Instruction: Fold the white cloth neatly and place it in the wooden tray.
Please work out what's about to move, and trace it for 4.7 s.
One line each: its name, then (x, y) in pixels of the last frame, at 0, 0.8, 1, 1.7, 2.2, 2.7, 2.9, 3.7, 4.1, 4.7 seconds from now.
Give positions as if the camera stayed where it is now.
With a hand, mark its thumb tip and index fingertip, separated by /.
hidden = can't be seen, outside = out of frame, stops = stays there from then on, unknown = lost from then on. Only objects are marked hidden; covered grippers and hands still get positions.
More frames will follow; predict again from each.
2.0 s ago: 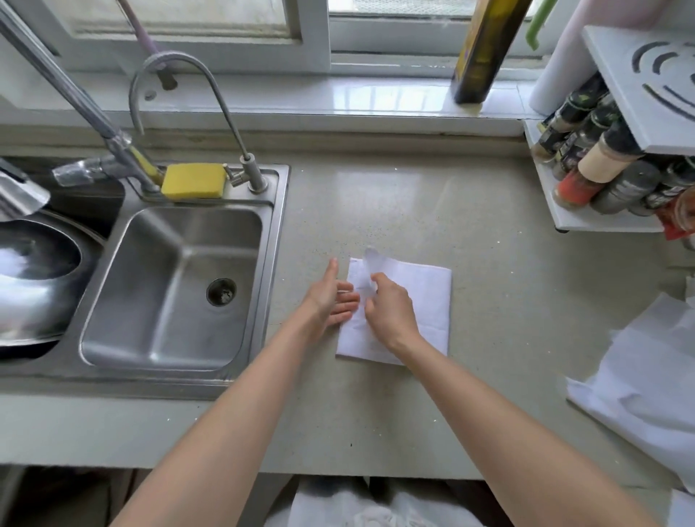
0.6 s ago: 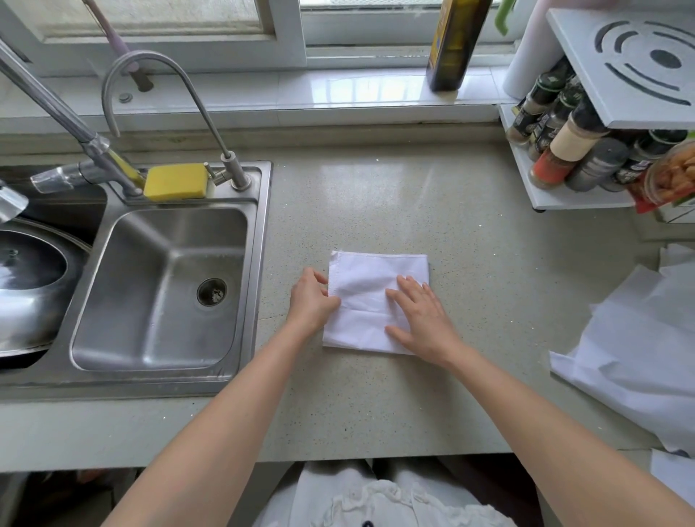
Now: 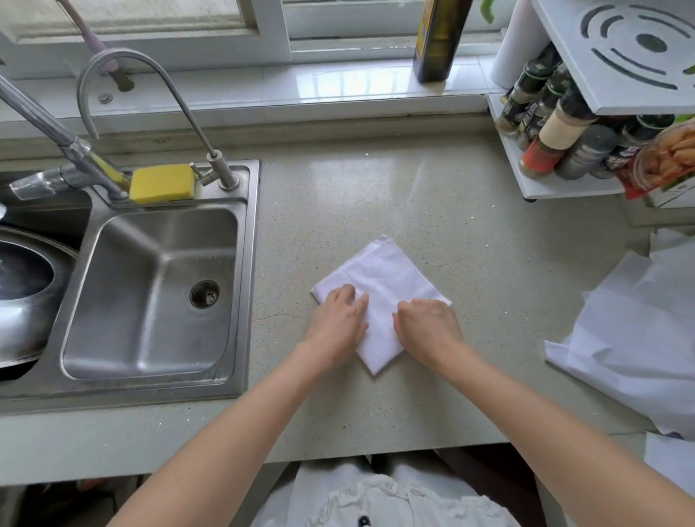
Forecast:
white cloth: (380, 301) (374, 300) (373, 300) (373, 302) (372, 285) (374, 276) (373, 275) stops
left hand: (368, 316)/(365, 290) (357, 355)/(367, 290) (370, 344)/(357, 293) (349, 345)/(339, 276) (357, 308)/(360, 303) (336, 260)/(335, 267) (334, 260)/(326, 273) (316, 259)/(322, 265) (320, 256)/(322, 263) (350, 270)/(342, 239)
right hand: (403, 310)/(409, 316) (408, 326)/(377, 305) (404, 314)/(375, 304) (407, 324)/(382, 309) (397, 279)/(403, 285) (409, 259)/(417, 265) (419, 261)/(420, 269) (422, 262)/(425, 263) (376, 276)/(374, 245) (391, 275)/(395, 244)

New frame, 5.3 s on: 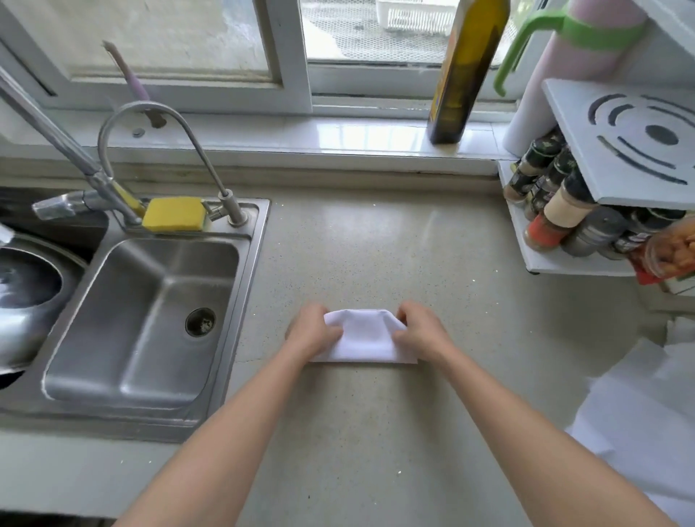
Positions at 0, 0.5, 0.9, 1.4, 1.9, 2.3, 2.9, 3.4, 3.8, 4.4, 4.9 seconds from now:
white cloth: (364, 337) (104, 444) hidden hidden hidden hidden hidden hidden hidden hidden hidden
left hand: (332, 327)/(327, 329) (90, 417)/(87, 430) outside unknown
right hand: (403, 328)/(400, 326) (186, 389)/(174, 374) outside unknown

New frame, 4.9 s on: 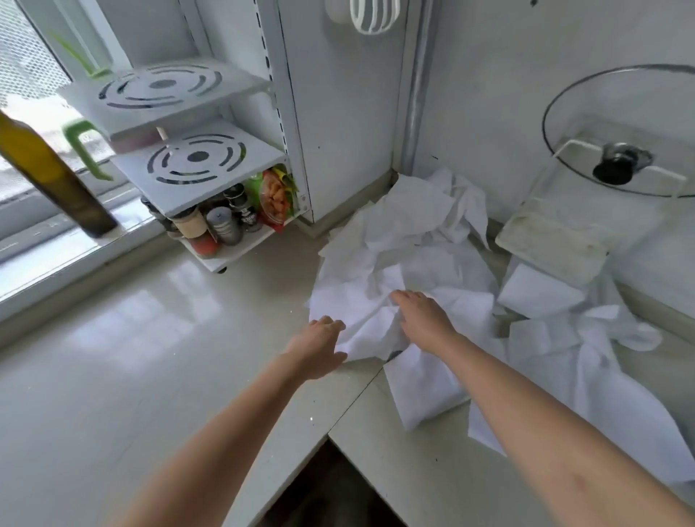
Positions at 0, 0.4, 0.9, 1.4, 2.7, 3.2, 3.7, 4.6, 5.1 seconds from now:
white cloth: (364, 313) (354, 304) (248, 318) (142, 471) (197, 452) (196, 451) (204, 430) stops
left hand: (345, 349)/(344, 319) (335, 296)/(317, 270) (148, 307)/(160, 317) (13, 439)/outside outside (109, 497)/(109, 515) (112, 435)/(119, 445) (99, 429)/(111, 424) (97, 434)/(112, 425)
right hand: (412, 314)/(396, 301) (323, 247)/(336, 259) (155, 285)/(183, 295) (145, 407)/(162, 386) (255, 474)/(263, 453) (237, 426)/(238, 439) (220, 369)/(216, 376) (220, 357)/(210, 354) (216, 354)/(210, 352)

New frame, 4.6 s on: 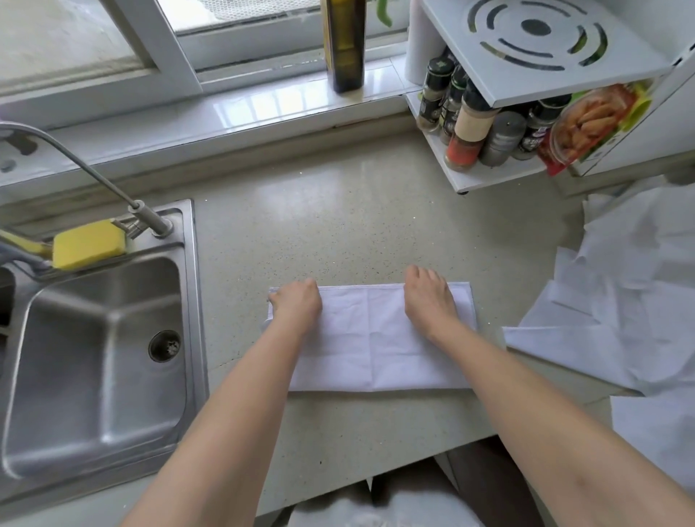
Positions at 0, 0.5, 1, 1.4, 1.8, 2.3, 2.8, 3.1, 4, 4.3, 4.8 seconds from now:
white cloth: (370, 338) (369, 337) (373, 336) (366, 334) (367, 337) (370, 334) (369, 340) (367, 337) (401, 350) (365, 358) (360, 357)
left hand: (299, 292)/(303, 290) (298, 296)/(304, 292) (297, 294)/(305, 292) (329, 303)/(335, 282) (358, 340)/(345, 305) (357, 344)/(348, 307) (369, 372)/(360, 301) (366, 384)/(362, 294) (428, 375)/(393, 301) (315, 330)/(308, 308) (300, 312)/(304, 317)
right hand: (424, 288)/(411, 276) (421, 282)/(410, 275) (371, 315)/(374, 296) (359, 340)/(363, 305) (392, 348)/(400, 312) (382, 354)/(386, 317) (393, 347)/(403, 315) (448, 340)/(488, 333) (462, 315)/(484, 339) (385, 342)/(383, 338) (336, 371)/(322, 348)

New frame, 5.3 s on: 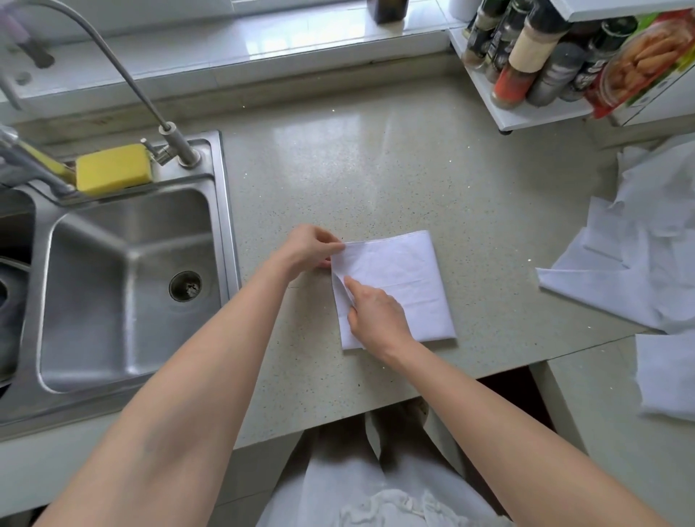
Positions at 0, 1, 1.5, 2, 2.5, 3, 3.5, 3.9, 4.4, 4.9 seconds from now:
white cloth: (392, 290) (385, 281) (388, 281) (389, 282) (389, 280) (430, 260) (418, 242) (412, 258) (420, 264) (422, 264)
left hand: (343, 242)/(340, 251) (373, 274)/(363, 257) (380, 278)/(367, 250) (385, 277)/(365, 238) (383, 276)/(365, 237) (439, 204)/(436, 205) (392, 264)/(402, 266) (385, 298)/(392, 295) (388, 293)/(425, 276) (399, 300)/(418, 267)
right hand: (358, 301)/(346, 278) (432, 334)/(421, 296) (454, 318)/(419, 293) (398, 275)/(390, 240) (423, 282)/(433, 274) (470, 236)/(471, 233) (457, 273)/(433, 261) (466, 297)/(445, 287) (437, 270)/(440, 230) (438, 269)/(457, 233)

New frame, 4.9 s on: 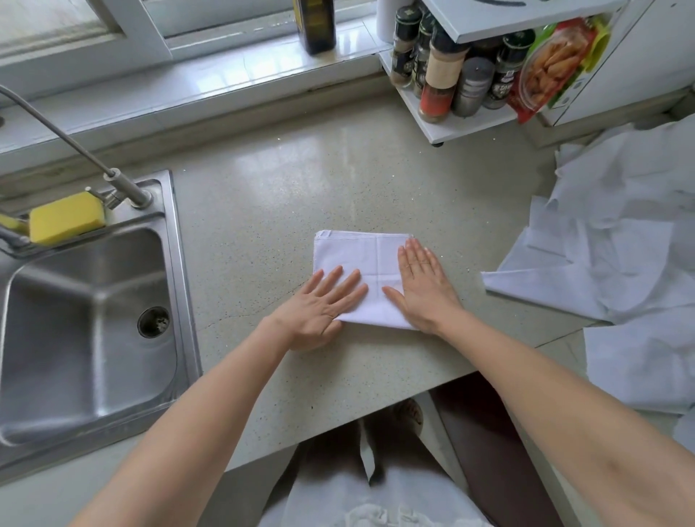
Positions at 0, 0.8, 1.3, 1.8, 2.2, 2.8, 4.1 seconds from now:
white cloth: (368, 279) (369, 264) (369, 265) (363, 264) (369, 266) (375, 274) outside
left hand: (345, 318)/(364, 283) (325, 248)/(325, 267) (316, 254)/(316, 260) (317, 249)/(318, 257) (366, 273)/(364, 241) (331, 275)/(323, 263) unknown
right hand: (384, 283)/(402, 245) (407, 246)/(415, 266) (417, 245)/(418, 250) (381, 269)/(383, 237) (383, 271)/(385, 237) (412, 264)/(410, 257) outside

